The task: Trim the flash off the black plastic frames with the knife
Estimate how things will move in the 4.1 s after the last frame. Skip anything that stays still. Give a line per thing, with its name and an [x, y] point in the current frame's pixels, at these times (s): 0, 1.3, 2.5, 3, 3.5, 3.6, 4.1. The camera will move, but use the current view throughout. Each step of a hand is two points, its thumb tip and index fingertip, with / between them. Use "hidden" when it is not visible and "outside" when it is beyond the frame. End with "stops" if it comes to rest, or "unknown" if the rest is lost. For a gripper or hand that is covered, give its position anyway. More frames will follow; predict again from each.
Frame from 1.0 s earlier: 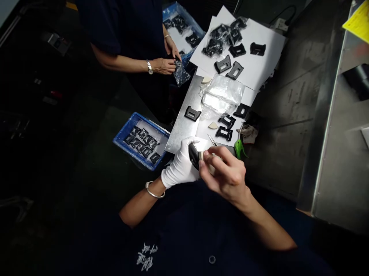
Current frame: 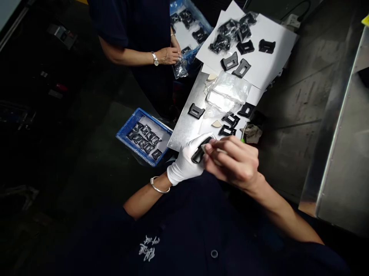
black plastic frame: [201, 150] hidden [167, 169] [192, 149] [196, 145] stops
right hand: [202, 160]/[206, 166] [206, 157]/[206, 157] [190, 155]/[199, 144] [189, 153]/[199, 144] [191, 151]/[204, 143] [193, 151]/[204, 143] [195, 152]/[205, 143]

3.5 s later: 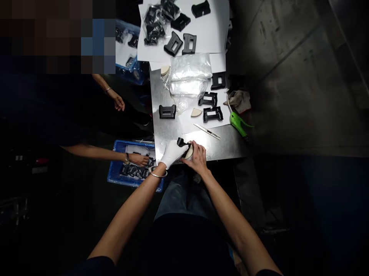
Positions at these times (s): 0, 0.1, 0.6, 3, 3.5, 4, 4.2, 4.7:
black plastic frame: [185, 147] [186, 145] [186, 147] hidden [186, 129] [183, 132] [182, 134] [135, 145]
beige wedge-shaped pad: [189, 152] [190, 152] [191, 148] hidden hidden hidden hidden [185, 144]
right hand: [184, 156]/[192, 140] [186, 155]/[193, 139] [189, 154]/[193, 139] [187, 151]/[191, 134] [186, 152]/[190, 134] [187, 151]/[192, 134] [185, 151]/[191, 134] [234, 129]/[238, 120]

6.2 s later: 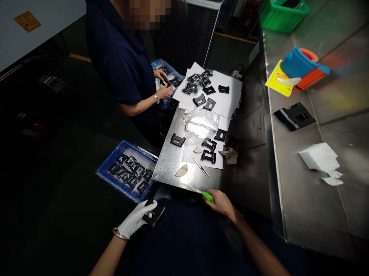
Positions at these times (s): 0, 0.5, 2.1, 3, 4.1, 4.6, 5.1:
black plastic frame: [154, 214] [147, 196] [134, 189] [131, 193] [137, 191] [152, 171] [178, 172]
green air blow gun: [208, 197] [224, 172] [225, 176] stops
small clear plastic bag: hidden hidden hidden [196, 135] [192, 147] [187, 150] [181, 169]
left hand: [159, 201]/[156, 206] [148, 189]/[147, 186] [134, 195]/[131, 183] [129, 187]/[130, 185] [135, 183]/[137, 181] [152, 165]/[156, 159] [180, 161]/[183, 169]
right hand: [206, 200]/[209, 200] [220, 172]/[229, 170] unknown

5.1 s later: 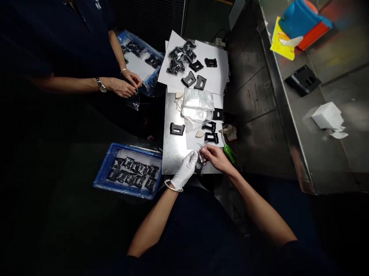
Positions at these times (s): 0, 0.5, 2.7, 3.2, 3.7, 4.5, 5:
black plastic frame: [198, 163] [202, 167] hidden [209, 165] [208, 172] [204, 186] [222, 192]
small clear plastic bag: [201, 159] [204, 170] [208, 162] [211, 165] [210, 173] [209, 188] [223, 192]
right hand: [199, 150]/[205, 157] [202, 159]/[206, 166] [216, 170]/[213, 173] [218, 165]/[216, 169] [216, 172]/[215, 176] [224, 199]/[222, 202] [226, 199]/[223, 201]

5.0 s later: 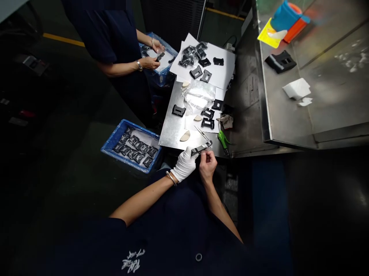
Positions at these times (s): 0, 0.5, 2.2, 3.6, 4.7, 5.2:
black plastic frame: [201, 149] [192, 144] hidden [195, 150] [184, 156] [186, 164]
small clear plastic bag: [202, 149] [193, 145] [194, 143] [196, 151] [187, 157] [188, 164]
left hand: [196, 153]/[192, 151] [192, 146]/[191, 143] unknown
right hand: [203, 153]/[201, 157] [198, 155]/[197, 156] [198, 151]/[196, 152] [201, 150]/[198, 153] [200, 157]/[197, 160] [200, 162]/[199, 164]

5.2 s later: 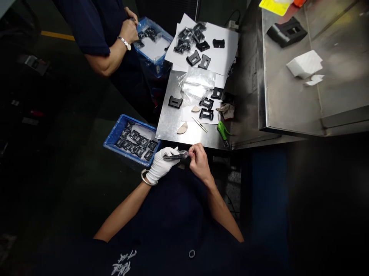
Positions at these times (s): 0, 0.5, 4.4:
left hand: [181, 159]/[174, 158] [168, 166]/[177, 160] unknown
right hand: [192, 154]/[190, 156] [190, 152]/[189, 154] [175, 186]/[175, 192]

